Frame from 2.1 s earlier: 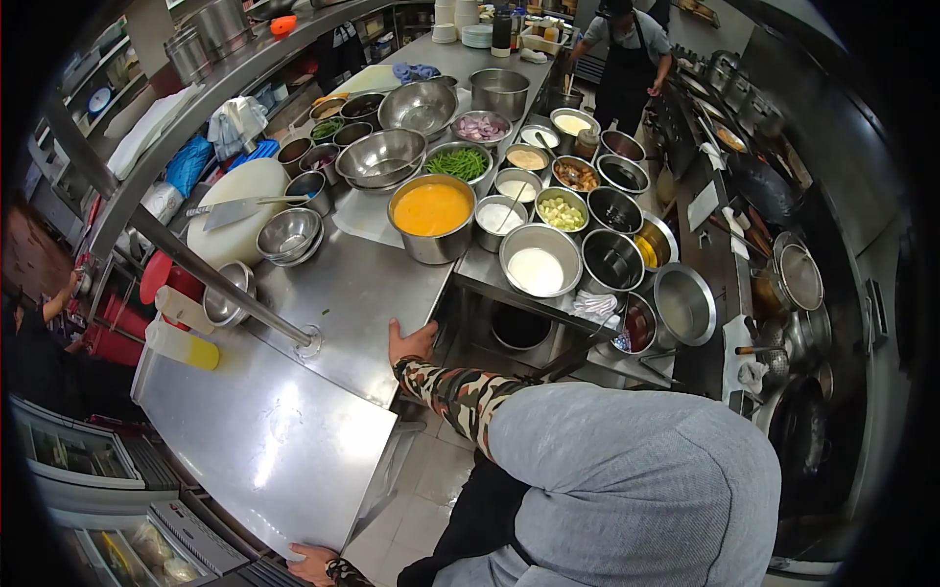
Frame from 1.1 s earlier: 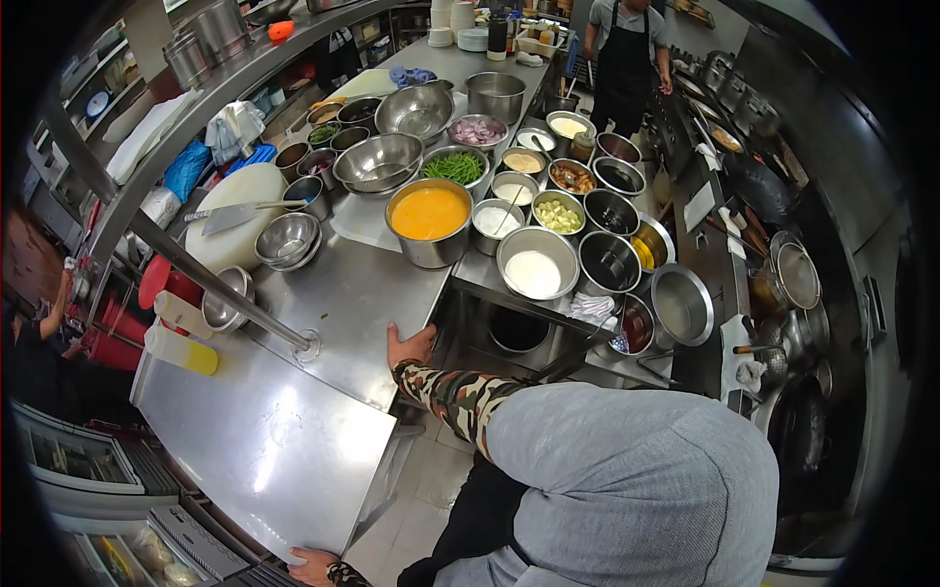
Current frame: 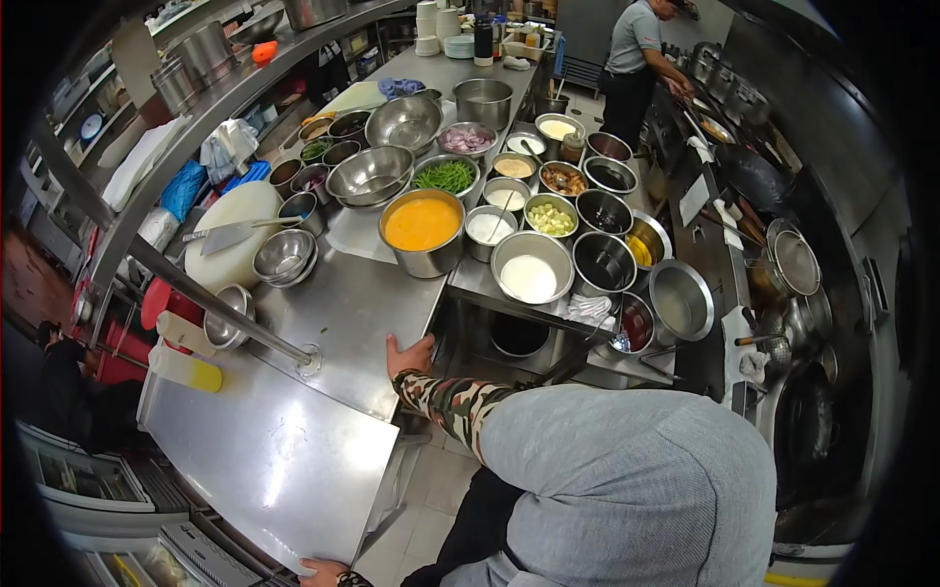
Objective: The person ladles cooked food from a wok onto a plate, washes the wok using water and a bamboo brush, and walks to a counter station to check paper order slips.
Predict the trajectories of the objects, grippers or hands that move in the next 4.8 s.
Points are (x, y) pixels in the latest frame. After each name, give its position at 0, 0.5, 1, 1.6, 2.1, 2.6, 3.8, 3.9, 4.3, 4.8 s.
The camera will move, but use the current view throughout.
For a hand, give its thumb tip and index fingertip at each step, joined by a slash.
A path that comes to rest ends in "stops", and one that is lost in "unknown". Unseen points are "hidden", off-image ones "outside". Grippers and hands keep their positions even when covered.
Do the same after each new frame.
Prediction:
right hand: (391, 335)/(431, 334) (391, 335)/(430, 334) (391, 335)/(432, 333) (394, 314)/(436, 323) (384, 329)/(423, 337) (385, 331)/(419, 341) (392, 334)/(432, 333) stops

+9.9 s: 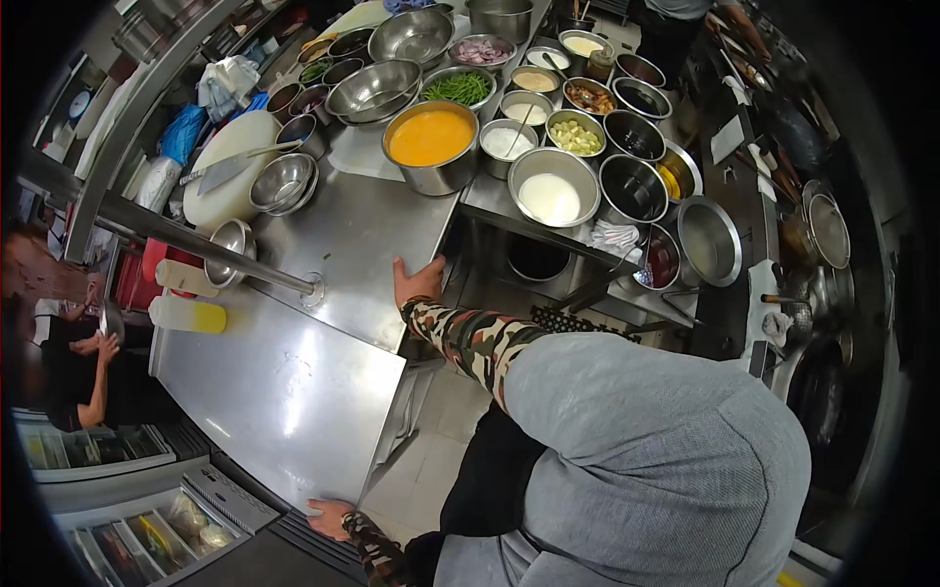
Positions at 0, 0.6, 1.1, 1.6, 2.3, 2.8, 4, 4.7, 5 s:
left hand: (306, 500)/(310, 518) (306, 500)/(309, 519) (306, 501)/(309, 519) (311, 501)/(309, 517) (308, 501)/(307, 517) (308, 500)/(308, 518) (348, 507)/(333, 528) (582, 512)/(597, 509) (587, 504)/(590, 503)
right hand: (399, 257)/(444, 251) (399, 258)/(442, 256) (397, 259)/(443, 253) (396, 256)/(440, 254) (398, 258)/(441, 254) (397, 258)/(442, 254) (382, 257)/(431, 253) (456, 338)/(457, 310) (462, 376)/(457, 344)

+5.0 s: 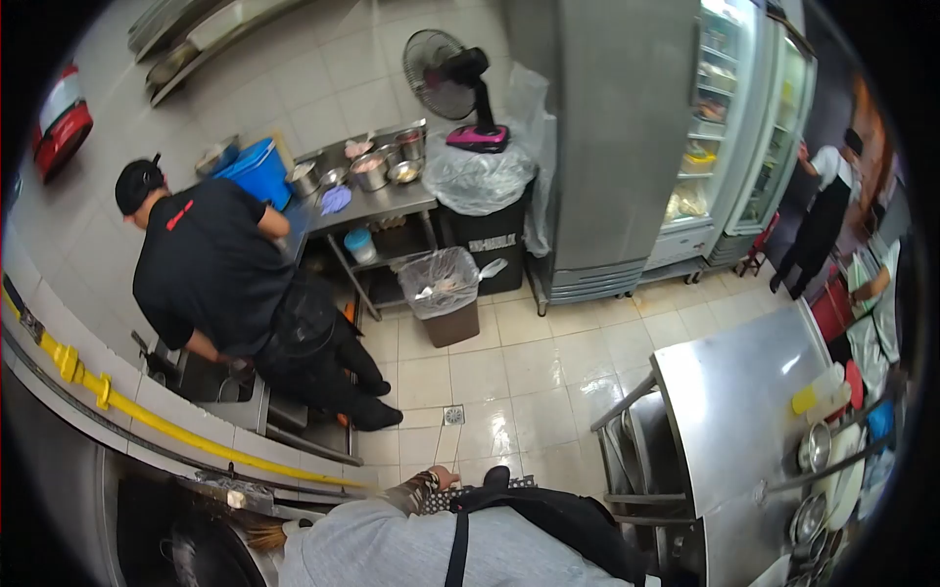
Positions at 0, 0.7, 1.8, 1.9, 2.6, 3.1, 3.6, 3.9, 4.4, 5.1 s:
left hand: (459, 481)/(450, 478) (424, 467)/(416, 478) (430, 453)/(427, 453) (442, 448)/(442, 440) (518, 432)/(508, 431) (542, 469)/(536, 461) (742, 444)/(748, 417) (880, 417)/(885, 391) unknown
right hand: (627, 526)/(636, 539) (572, 425)/(584, 426) (614, 476)/(618, 487) (618, 493)/(619, 501) (643, 542)/(640, 547) unknown

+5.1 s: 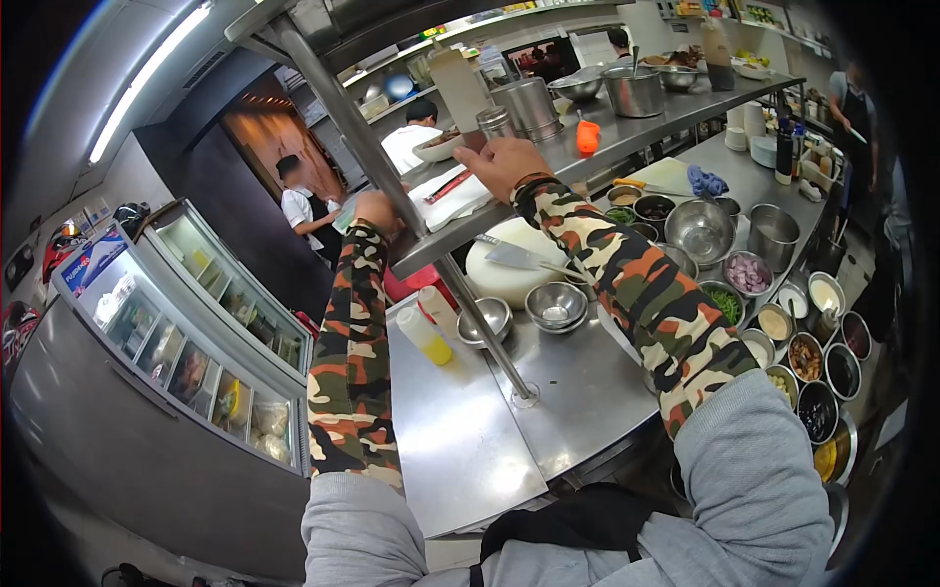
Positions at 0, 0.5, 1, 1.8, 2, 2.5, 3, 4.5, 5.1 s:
left hand: (403, 206)/(400, 192) (392, 186)/(398, 194) (392, 186)/(399, 185) (362, 165)/(387, 173) (414, 171)/(403, 179) (415, 184)/(419, 191) stops
right hand: (459, 152)/(490, 163) (458, 165)/(483, 164) (488, 197)/(476, 181) (470, 145)/(494, 155) (471, 140)/(491, 151) (464, 152)/(489, 166) (469, 158)/(488, 171) stops

